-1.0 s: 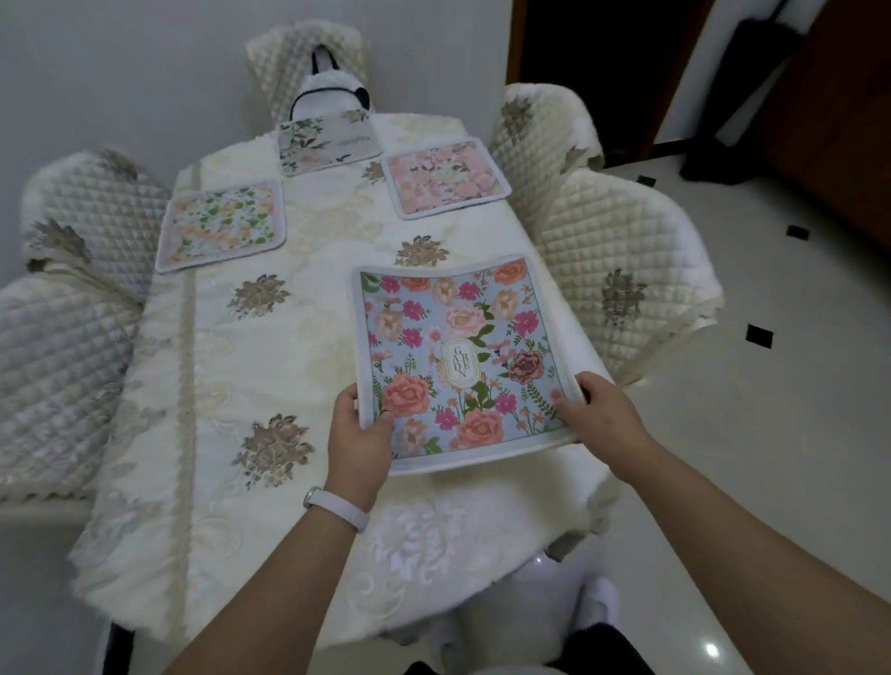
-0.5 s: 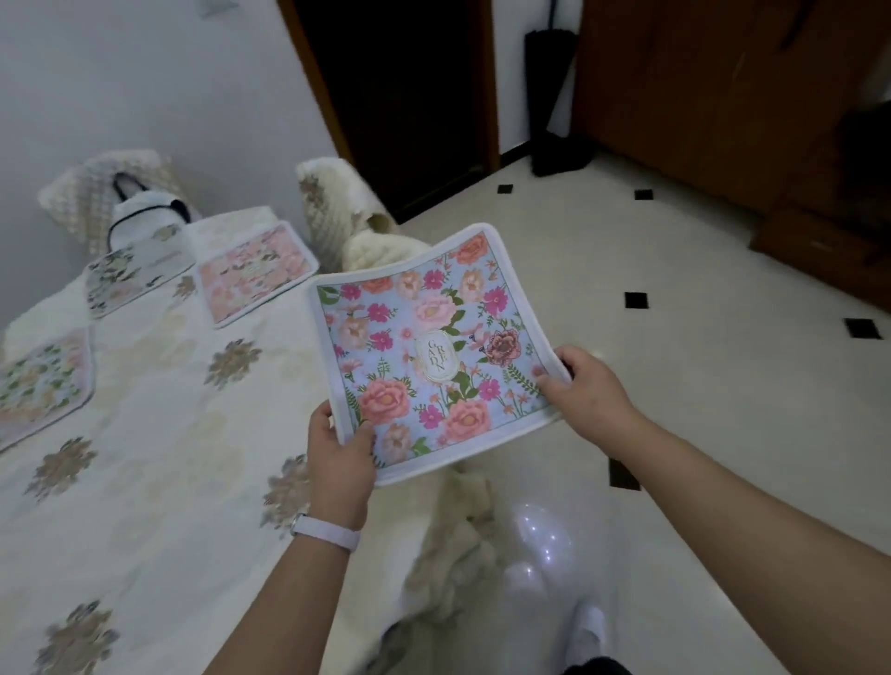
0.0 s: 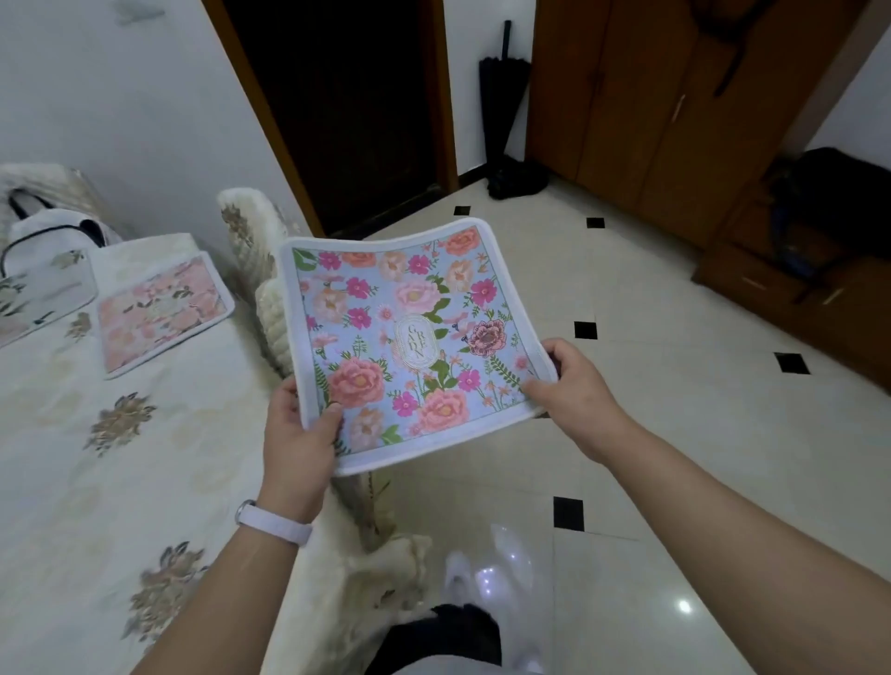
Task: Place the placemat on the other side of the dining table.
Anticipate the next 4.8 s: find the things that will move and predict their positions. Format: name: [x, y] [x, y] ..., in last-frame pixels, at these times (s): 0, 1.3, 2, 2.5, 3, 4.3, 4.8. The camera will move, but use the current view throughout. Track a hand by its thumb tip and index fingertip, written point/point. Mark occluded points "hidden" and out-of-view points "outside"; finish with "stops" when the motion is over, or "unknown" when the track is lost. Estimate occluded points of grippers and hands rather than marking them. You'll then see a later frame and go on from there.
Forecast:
blue floral placemat: [415, 344] [290, 213] [231, 327] [171, 374] [197, 418] [207, 442] [208, 441]
left hand: [333, 404]/[320, 379] [271, 266]/[254, 259] [280, 385]/[257, 393] [218, 433]/[190, 433] [238, 458]/[212, 472] [304, 441]/[261, 496] [301, 437]/[266, 492]
right hand: [527, 384]/[525, 363] [355, 202]/[351, 196] [270, 277]/[257, 274] [217, 314]/[203, 314] [229, 353]/[222, 351] [270, 377]/[222, 385] [270, 377]/[226, 386]

